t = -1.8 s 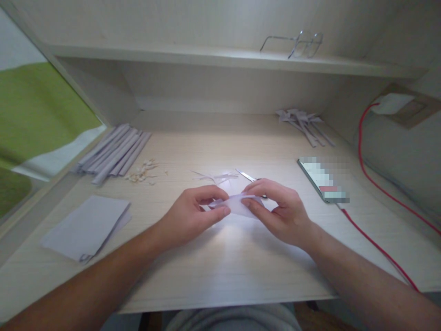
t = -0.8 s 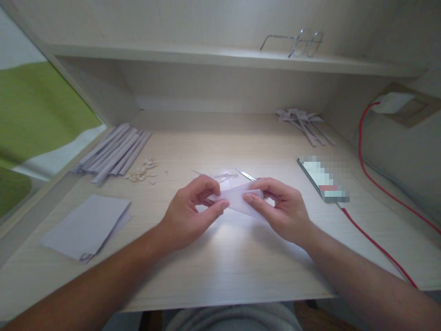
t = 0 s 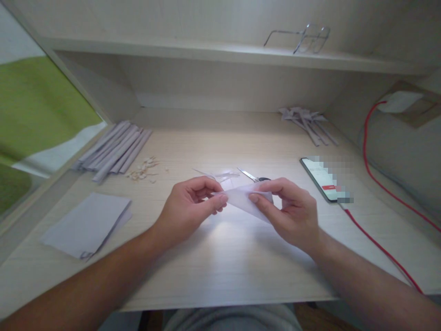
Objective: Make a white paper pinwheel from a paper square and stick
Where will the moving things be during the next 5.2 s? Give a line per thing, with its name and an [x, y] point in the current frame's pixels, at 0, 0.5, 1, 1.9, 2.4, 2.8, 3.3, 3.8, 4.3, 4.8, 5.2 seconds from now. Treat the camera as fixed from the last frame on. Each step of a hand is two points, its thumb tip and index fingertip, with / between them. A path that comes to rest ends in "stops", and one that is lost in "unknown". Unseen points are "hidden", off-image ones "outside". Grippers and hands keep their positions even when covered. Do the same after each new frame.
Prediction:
white paper square: [244, 200] [245, 199] [242, 206] [245, 207] [246, 206] [246, 205] [245, 198] [246, 202] [244, 205] [244, 206] [232, 222]
left hand: [229, 198]/[224, 197] [229, 200]/[229, 203] [233, 208]/[238, 207] [233, 206]/[230, 212] [231, 200]/[226, 203] [230, 196]/[227, 203] [224, 189]/[221, 192] [230, 197]/[227, 203] [234, 205]/[232, 209] [233, 203]/[229, 210] [216, 235]/[220, 221]
right hand: [254, 197]/[256, 194] [253, 197]/[256, 193] [251, 201]/[252, 200] [247, 200]/[255, 209] [251, 201]/[253, 206] [252, 198]/[253, 195] [254, 200]/[263, 181] [256, 195]/[261, 197] [253, 197]/[260, 198] [252, 197]/[261, 199] [241, 211]/[244, 214]

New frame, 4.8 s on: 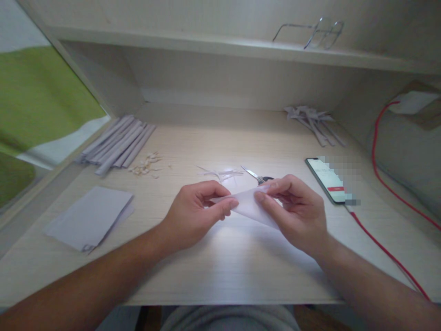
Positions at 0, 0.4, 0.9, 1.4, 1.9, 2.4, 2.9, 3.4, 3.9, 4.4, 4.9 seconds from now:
white paper square: [249, 204] [236, 221] [228, 220] [228, 219] [228, 218] [226, 222] [223, 221] [226, 222] [227, 221] stops
left hand: [238, 201]/[233, 209] [219, 233]/[223, 219] [243, 288]/[241, 240] [217, 264]/[218, 232] [208, 262]/[216, 237] [207, 261]/[214, 241] [204, 255]/[212, 237] [206, 258]/[213, 237] [211, 263]/[217, 239] [215, 274]/[221, 243] [211, 269]/[220, 240]
right hand: [258, 196]/[268, 198] [245, 209]/[248, 213] [240, 214]/[239, 212] [237, 211]/[235, 210] [238, 214]/[236, 195] [235, 212]/[229, 208] [235, 213]/[228, 206] [237, 215]/[229, 207] [237, 215]/[228, 208] [236, 215]/[228, 207] [237, 209]/[232, 198]

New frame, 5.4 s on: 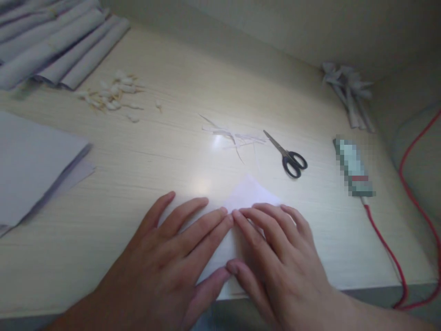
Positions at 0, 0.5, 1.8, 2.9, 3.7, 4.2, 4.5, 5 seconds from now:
white paper square: [247, 197] [248, 198] [259, 195] [270, 168] [273, 144] [257, 145] [262, 149] [257, 151]
left hand: [224, 263]/[233, 224] [213, 269]/[223, 226] [244, 209]/[250, 190] [262, 162]/[250, 180] [263, 156]/[244, 181] [258, 152]/[241, 173] [250, 157]/[233, 172] [244, 157]/[232, 177]
right hand: [237, 254]/[236, 216] [253, 260]/[269, 212] [271, 213]/[273, 188] [286, 162]/[283, 169] [295, 182]/[285, 193] [286, 186]/[281, 197] [287, 180]/[283, 190] [299, 168]/[301, 170]

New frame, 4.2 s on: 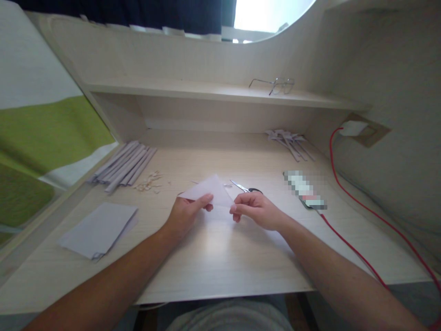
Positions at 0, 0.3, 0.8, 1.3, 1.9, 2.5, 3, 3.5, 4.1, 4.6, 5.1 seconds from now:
white paper square: [212, 191] [216, 192] [213, 194] [205, 186] [199, 182] [200, 183] [198, 181] [201, 185] stops
black-handled scissors: [245, 188] [245, 188] [246, 191] [254, 198] [253, 195] [262, 177] [246, 197] [244, 207] stops
left hand: [211, 194]/[208, 206] [208, 197]/[204, 207] [208, 198]/[204, 210] [199, 193]/[196, 204] [195, 188]/[192, 198] [196, 188]/[193, 198] [195, 187]/[190, 201] [198, 190]/[192, 201] [200, 191]/[195, 202] [200, 189]/[194, 203] [200, 188]/[194, 203]
right hand: [231, 208]/[234, 216] [236, 205]/[238, 212] [255, 198]/[260, 198] [265, 207]/[271, 211] [261, 205]/[268, 209] [250, 192]/[252, 186] [241, 213]/[247, 214] [240, 226]/[248, 225] [238, 226]/[251, 225] [238, 226]/[254, 224] [239, 224]/[257, 224]

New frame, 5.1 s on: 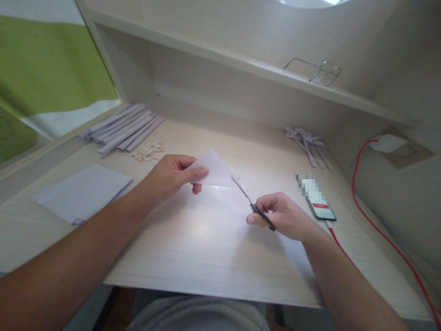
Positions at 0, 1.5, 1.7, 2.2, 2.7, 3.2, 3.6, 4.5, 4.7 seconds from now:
white paper square: [213, 171] [220, 185] [220, 185] [223, 189] [224, 196] [224, 197] [224, 203] [225, 183] [223, 178]
black-handled scissors: [253, 203] [248, 206] [248, 205] [248, 207] [247, 207] [246, 207] [244, 207] [264, 188] [263, 192]
left hand: [210, 171]/[200, 187] [219, 185]/[208, 196] [219, 184]/[208, 196] [220, 189]/[208, 201] [222, 193]/[210, 205] [223, 188]/[210, 205] [227, 198]/[213, 210] [223, 185]/[216, 195] [220, 189]/[215, 194]
right hand: [245, 222]/[264, 225] [241, 225]/[257, 225] [241, 223]/[258, 225] [239, 225]/[253, 226] [236, 224]/[250, 225] [235, 223]/[249, 225] [234, 226]/[247, 226] [258, 197]/[267, 201] [262, 200]/[273, 198]

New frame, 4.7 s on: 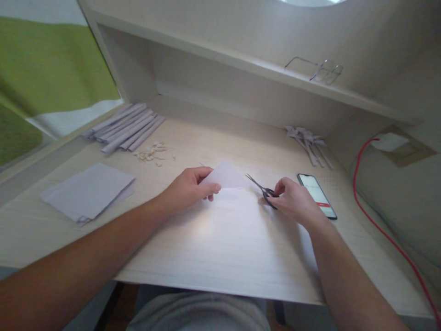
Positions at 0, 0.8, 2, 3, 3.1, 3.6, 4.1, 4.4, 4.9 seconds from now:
white paper square: [225, 177] [236, 183] [235, 200] [230, 192] [230, 192] [230, 194] [231, 199] [228, 209] [232, 213]
black-handled scissors: [264, 190] [273, 204] stops
left hand: [222, 188]/[217, 192] [229, 185]/[229, 196] [228, 196]/[228, 187] [229, 182]/[227, 184] [231, 183]/[228, 186] [233, 188]/[230, 190] [233, 191]/[231, 199] [235, 196]/[234, 204] [236, 201]/[244, 207]
right hand: [263, 199]/[274, 196] [255, 189]/[254, 197] [240, 206]/[244, 183] [247, 215]/[239, 189] [253, 214]/[243, 194] [256, 206]/[244, 207] [248, 207]/[244, 209] [239, 222]/[238, 224] [244, 207]/[243, 209]

